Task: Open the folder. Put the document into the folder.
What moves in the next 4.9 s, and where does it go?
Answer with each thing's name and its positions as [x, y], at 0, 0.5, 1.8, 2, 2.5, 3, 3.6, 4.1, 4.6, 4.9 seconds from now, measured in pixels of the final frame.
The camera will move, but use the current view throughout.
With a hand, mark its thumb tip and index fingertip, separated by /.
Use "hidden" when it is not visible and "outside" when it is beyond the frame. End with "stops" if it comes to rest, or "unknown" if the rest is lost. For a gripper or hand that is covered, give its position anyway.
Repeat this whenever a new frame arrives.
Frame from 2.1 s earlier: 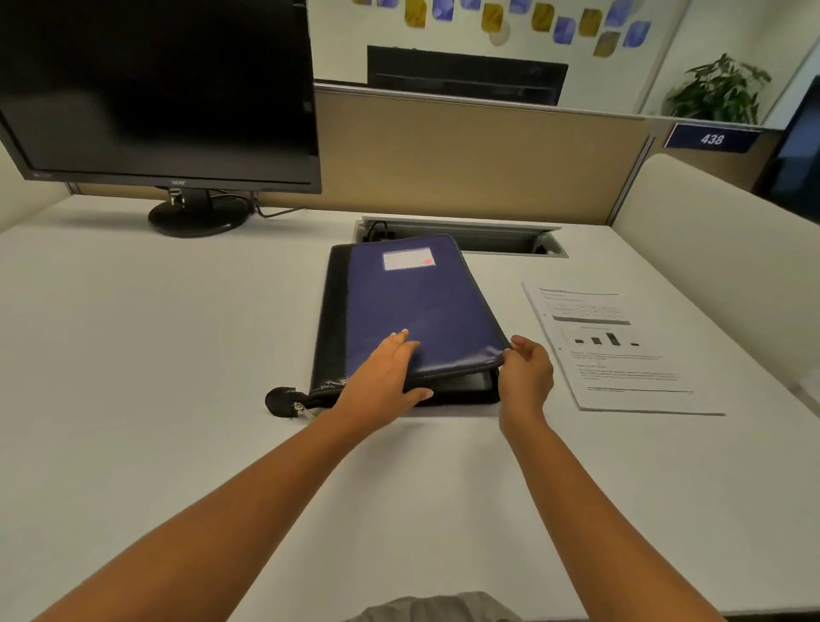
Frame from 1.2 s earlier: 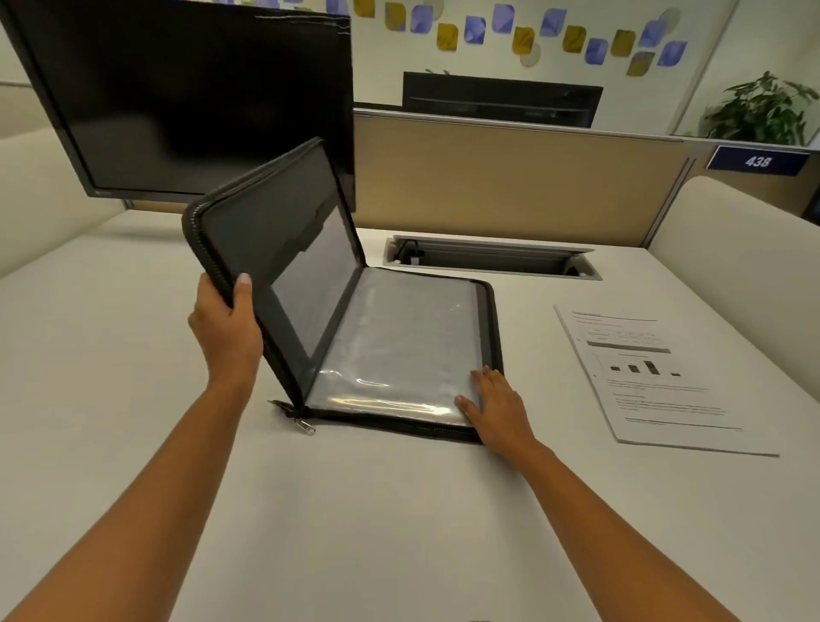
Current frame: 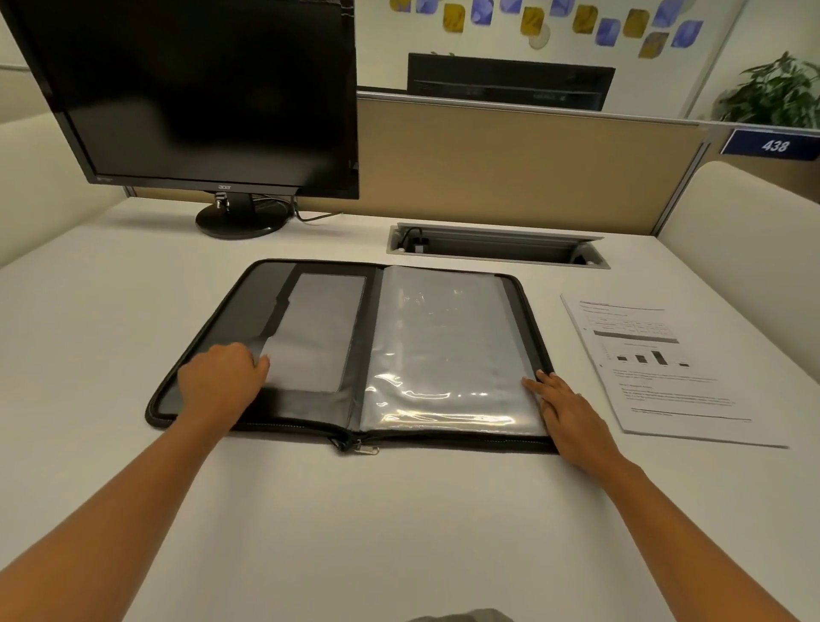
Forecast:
blue and black zip folder: [365, 349] [379, 358] [376, 363] [376, 363] [376, 363] [376, 363] [376, 363] [376, 363] [376, 363] [357, 406]
printed paper document: [655, 362] [655, 362] [653, 365] [640, 349] [534, 243] [476, 247] [486, 247] [519, 242] [512, 218] [506, 202]
left hand: [259, 352]/[237, 384] [364, 336]/[346, 356] [616, 369]/[606, 365] [592, 363]/[586, 355] [461, 287]/[466, 273] [425, 279]/[425, 263] [431, 314]/[423, 304] [430, 366]/[420, 330] [430, 327]/[431, 311] [450, 333]/[441, 304]
right hand: [539, 396]/[525, 376] [560, 392]/[553, 380] [732, 392]/[741, 393] [718, 377]/[720, 376] [590, 298]/[583, 292] [522, 278]/[521, 273] [533, 287]/[530, 276] [553, 284]/[552, 276] [537, 266]/[536, 259] [527, 251]/[527, 243]

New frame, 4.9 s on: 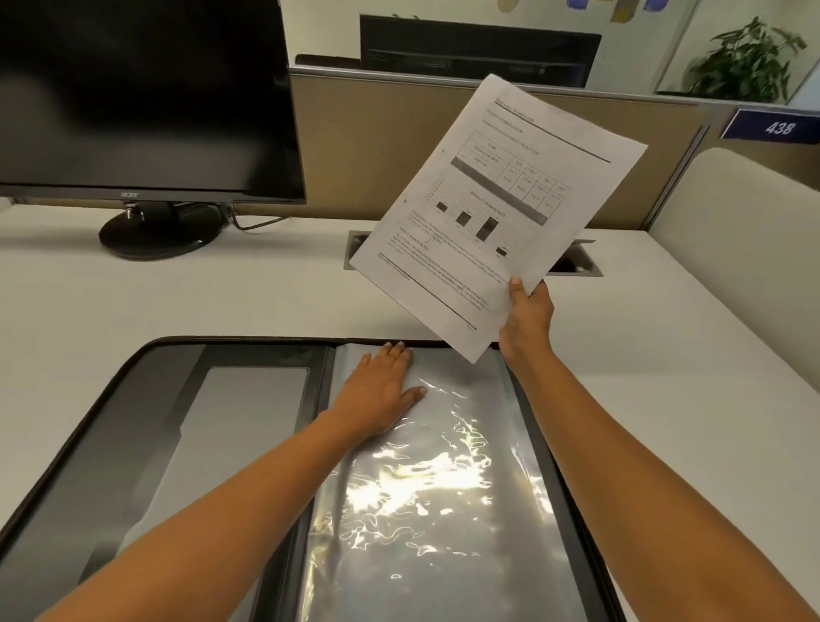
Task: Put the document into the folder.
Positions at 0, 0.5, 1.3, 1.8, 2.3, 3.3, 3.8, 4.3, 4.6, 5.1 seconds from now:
blue and black zip folder: [307, 487] [314, 478] [316, 466] stops
printed paper document: [486, 218] [477, 205] [441, 235] [439, 261] [431, 276] [417, 345] [421, 368] [420, 392] [424, 400] [422, 405]
left hand: [422, 382]/[410, 342] [422, 350]/[414, 346] [419, 348]/[419, 341] [364, 340]/[369, 329] [359, 326]/[361, 322] [349, 320]/[348, 316] [346, 328]/[345, 319] [350, 322]/[337, 300] [349, 332]/[344, 309] [422, 401]/[390, 341]
right hand: [513, 277]/[513, 266] [497, 267]/[498, 258] [484, 273]/[482, 263] [479, 292]/[476, 285] [473, 306]/[466, 301] [473, 323]/[466, 317] [475, 313]/[471, 316] [478, 329]/[480, 320] [476, 319]/[476, 311] [467, 326]/[470, 308]

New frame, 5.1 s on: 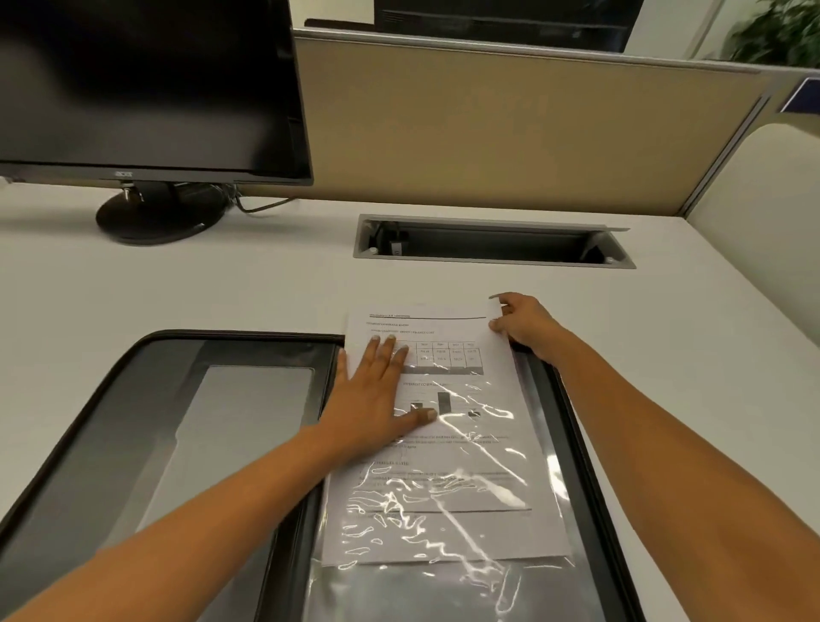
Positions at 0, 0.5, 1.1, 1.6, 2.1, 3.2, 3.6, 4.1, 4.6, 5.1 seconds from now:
printed paper document: [436, 410] [436, 416] [436, 467] [438, 475] [440, 507] [442, 528] [444, 484] [439, 438] stops
left hand: [437, 411]/[403, 340] [443, 403]/[405, 337] [442, 398]/[402, 331] [441, 397]/[399, 327] [441, 396]/[397, 328] [440, 393]/[397, 325] [446, 365]/[401, 304] [420, 325]/[392, 285] [347, 393]/[314, 348] [224, 456]/[175, 419]
right hand: [487, 323]/[489, 302] [434, 311]/[433, 307] [442, 337]/[433, 340] [427, 360]/[435, 354] [422, 363]/[432, 362] [418, 375]/[421, 349] [440, 341]/[442, 307] [436, 386]/[441, 356] [471, 410]/[477, 374] [494, 494]/[514, 435]

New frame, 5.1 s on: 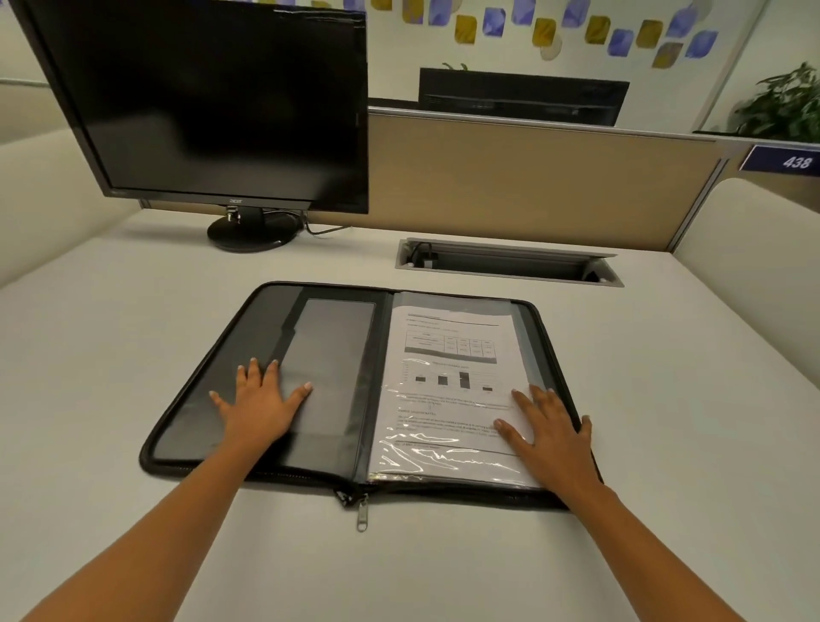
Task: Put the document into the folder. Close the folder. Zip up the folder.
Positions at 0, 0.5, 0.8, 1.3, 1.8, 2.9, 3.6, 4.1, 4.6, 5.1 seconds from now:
blue and black zip folder: [374, 382] [376, 384] [378, 376] [396, 381] [486, 361] [480, 379] [481, 375] [479, 377] [478, 375] [454, 372]
left hand: [307, 381]/[272, 359] [250, 390]/[195, 385] [236, 360]/[188, 360] [325, 212]/[291, 200] [431, 357]/[432, 357] [362, 484]/[363, 477] [369, 482]/[362, 487] [365, 482]/[355, 497] [354, 470]/[342, 483] [313, 451]/[301, 462]
right hand: [498, 420]/[515, 385] [509, 421]/[545, 389] [508, 420]/[544, 389] [476, 383]/[497, 342] [585, 345]/[581, 317] [538, 476]/[565, 428] [352, 504]/[381, 494] [381, 486]/[392, 495] [435, 470]/[441, 500] [533, 491]/[547, 525]

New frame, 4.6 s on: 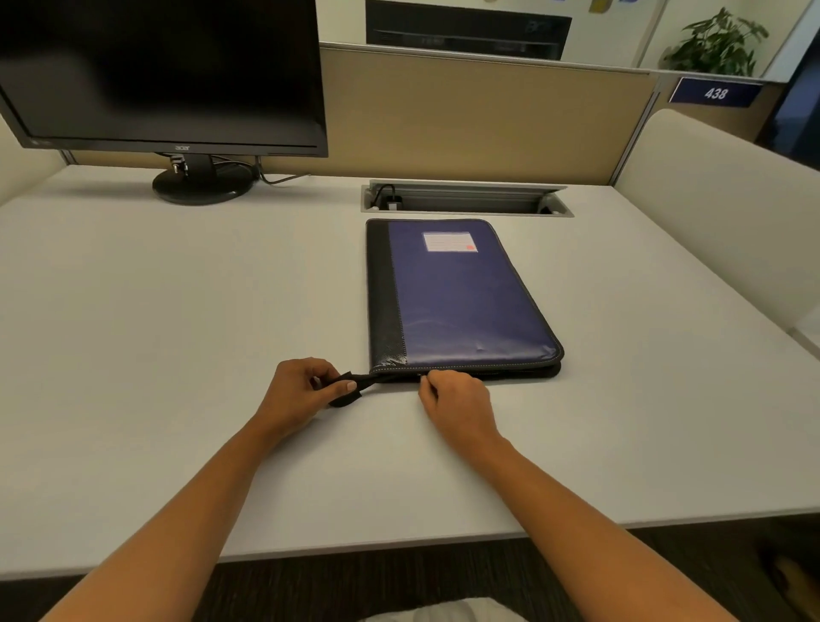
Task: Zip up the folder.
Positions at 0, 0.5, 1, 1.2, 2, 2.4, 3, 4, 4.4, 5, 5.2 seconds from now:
blue and black zip folder: [455, 294] [432, 295] [424, 295] [424, 292] [395, 290] [389, 289] [387, 290] [388, 283] [387, 284] [382, 283] [380, 286]
left hand: [352, 383]/[344, 393] [311, 372]/[301, 381] [296, 356]/[294, 341] [386, 379]/[383, 352] [434, 372]/[429, 359] [417, 358]/[407, 357] [424, 356]/[400, 356] [402, 342]/[383, 337] [397, 341]/[377, 337] [377, 349]/[359, 332] [365, 353]/[348, 334]
right hand: [426, 375]/[434, 398] [510, 383]/[524, 405] [511, 377]/[526, 396] [510, 379]/[526, 397] [454, 374]/[469, 390] [443, 361]/[461, 376] [423, 371]/[436, 385] [409, 359]/[422, 377] [392, 365]/[404, 381] [426, 325]/[445, 341] [442, 316]/[462, 333]

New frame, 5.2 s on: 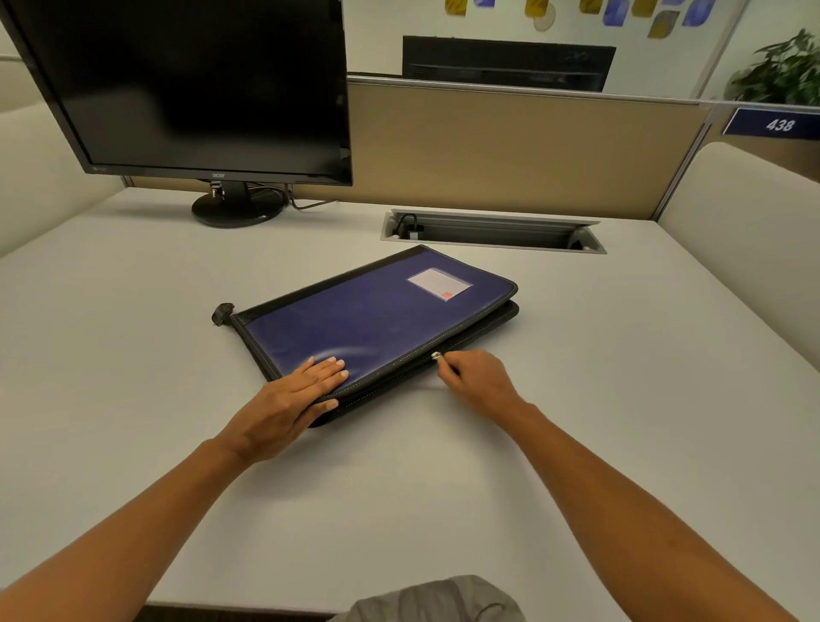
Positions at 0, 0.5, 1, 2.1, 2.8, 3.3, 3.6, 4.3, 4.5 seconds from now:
blue and black zip folder: [373, 324] [373, 330] [375, 337] [355, 333] [336, 331] [331, 330] [330, 328] [336, 320] [336, 323]
left hand: [343, 398]/[336, 372] [318, 398]/[310, 384] [412, 372]/[412, 339] [445, 378]/[445, 341] [434, 390]/[429, 379] [419, 412]/[410, 376] [443, 391]/[441, 348] [401, 381]/[392, 366] [390, 387]/[386, 370]
right hand: [440, 359]/[459, 379] [456, 367]/[471, 389] [447, 381]/[457, 401] [496, 383]/[493, 381] [482, 362]/[481, 370] [454, 372]/[453, 376] [460, 367]/[460, 371] [484, 319]/[486, 327] [488, 318]/[489, 327]

